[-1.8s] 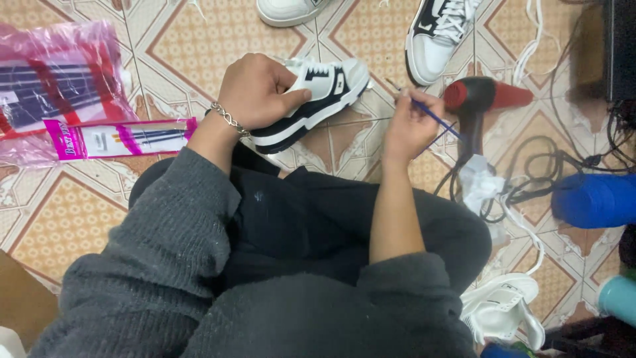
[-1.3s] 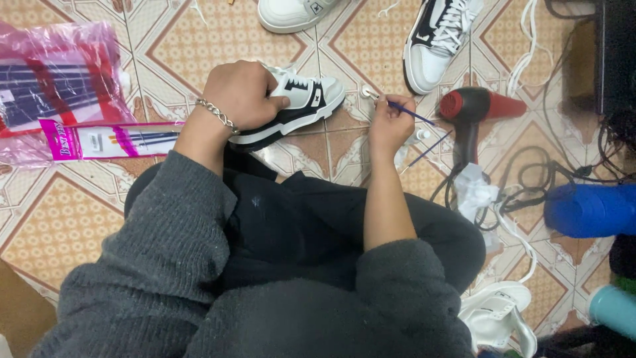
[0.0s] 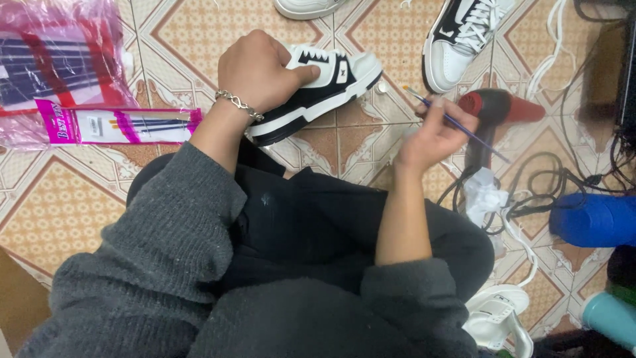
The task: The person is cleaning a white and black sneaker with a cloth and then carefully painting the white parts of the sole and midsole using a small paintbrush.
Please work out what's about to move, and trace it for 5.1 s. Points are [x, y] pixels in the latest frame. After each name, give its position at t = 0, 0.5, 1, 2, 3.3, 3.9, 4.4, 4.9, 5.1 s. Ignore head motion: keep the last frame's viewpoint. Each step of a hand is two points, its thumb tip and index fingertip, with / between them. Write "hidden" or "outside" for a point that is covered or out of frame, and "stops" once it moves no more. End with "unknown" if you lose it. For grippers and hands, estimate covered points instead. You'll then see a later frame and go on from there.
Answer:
white and black sneaker: [313, 87] [335, 88] [338, 90] [337, 94] stops
blue flat-tipped paintbrush: [457, 124] [453, 154] [433, 144] [426, 146] [419, 145] [410, 143] stops
left hand: [311, 69]/[281, 89] [326, 72]/[288, 95] [326, 77]/[291, 98] [331, 78]/[292, 97] [330, 85]/[298, 96] [327, 87]/[300, 97] stops
right hand: [440, 101]/[448, 105] [429, 130]/[442, 138] [400, 120]/[418, 128] [392, 124]/[408, 130] [384, 122]/[396, 127] [375, 123]/[385, 127] stops

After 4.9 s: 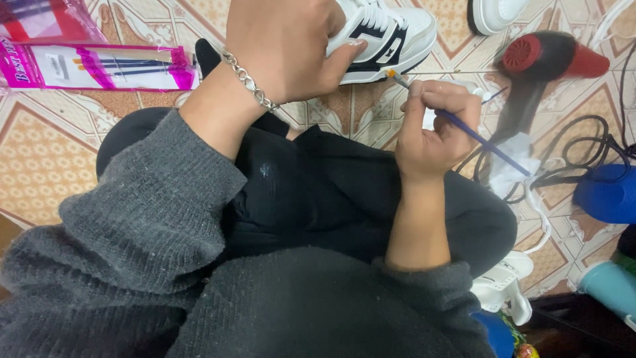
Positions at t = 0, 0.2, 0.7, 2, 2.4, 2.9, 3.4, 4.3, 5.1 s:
blue flat-tipped paintbrush: [458, 122] [455, 123] [451, 127] [447, 128] [446, 127] [446, 127] [444, 128] [454, 128] [467, 126]
right hand: [415, 86]/[428, 98] [411, 89]/[426, 101] [406, 93]/[421, 105] [404, 93]/[418, 104] [404, 93]/[417, 104] [405, 92]/[416, 104] [401, 93]/[413, 106] [412, 89]/[421, 103] [425, 90]/[445, 105]

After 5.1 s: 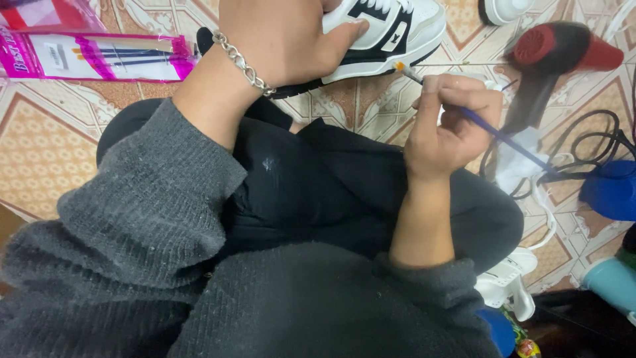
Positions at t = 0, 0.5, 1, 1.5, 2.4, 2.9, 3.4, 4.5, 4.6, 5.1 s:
white and black sneaker: [360, 38] [340, 31] [325, 18] [320, 21] [319, 20] [319, 20] [358, 4] [375, 22] stops
blue flat-tipped paintbrush: [475, 118] [527, 113] [493, 82] [485, 72] [472, 62] [478, 69] [530, 175] [482, 154] [485, 161] [472, 151]
left hand: [355, 17]/[319, 23] outside/[298, 17] outside/[285, 0] outside outside outside outside [376, 3]/outside [374, 1]/outside outside
right hand: [431, 81]/[452, 96] [497, 72]/[520, 81] [469, 50]/[482, 54] [465, 46]/[476, 52] [450, 39]/[458, 43] [457, 41]/[467, 45] [516, 135]/[532, 153] [454, 109]/[475, 129] [461, 112]/[477, 133] [446, 107]/[467, 130]

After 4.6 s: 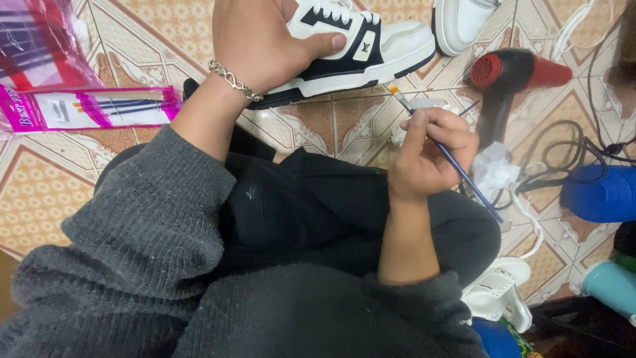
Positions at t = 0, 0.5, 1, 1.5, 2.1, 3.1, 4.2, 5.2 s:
white and black sneaker: [340, 52] [339, 49] [338, 50] [337, 51] [336, 50] [337, 53] [341, 23] [339, 34]
blue flat-tipped paintbrush: [445, 153] [433, 146] [442, 149] [444, 149] [442, 151] [433, 148] [431, 78] [510, 130]
left hand: [337, 36]/[308, 23] [335, 34]/[307, 16] [335, 35]/[302, 19] [334, 34]/[304, 19] [333, 35]/[306, 18] [334, 36]/[304, 23] outside [344, 17]/[295, 22]
right hand: [418, 114]/[433, 130] [406, 112]/[425, 128] [414, 113]/[433, 130] [414, 111]/[431, 129] [411, 114]/[426, 129] [409, 113]/[422, 128] [407, 60]/[413, 63] [487, 96]/[503, 98]

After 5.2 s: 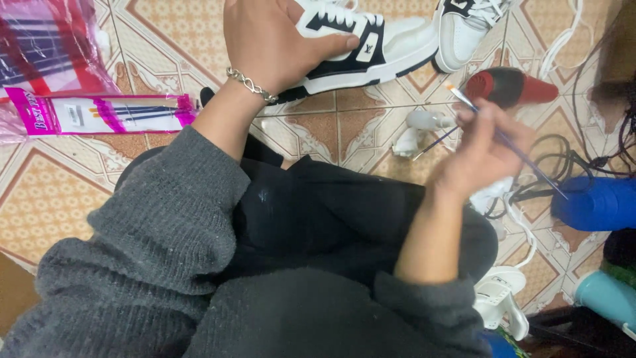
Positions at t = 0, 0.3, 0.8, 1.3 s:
blue flat-tipped paintbrush: [507, 140] [489, 142] [453, 138] [459, 139]
left hand: [353, 34]/[308, 38] [356, 45]/[307, 48] [352, 48]/[321, 28] [352, 48]/[318, 29]
right hand: [485, 109]/[500, 110] [468, 122]/[487, 124] [424, 108]/[444, 118] [427, 107]/[445, 117]

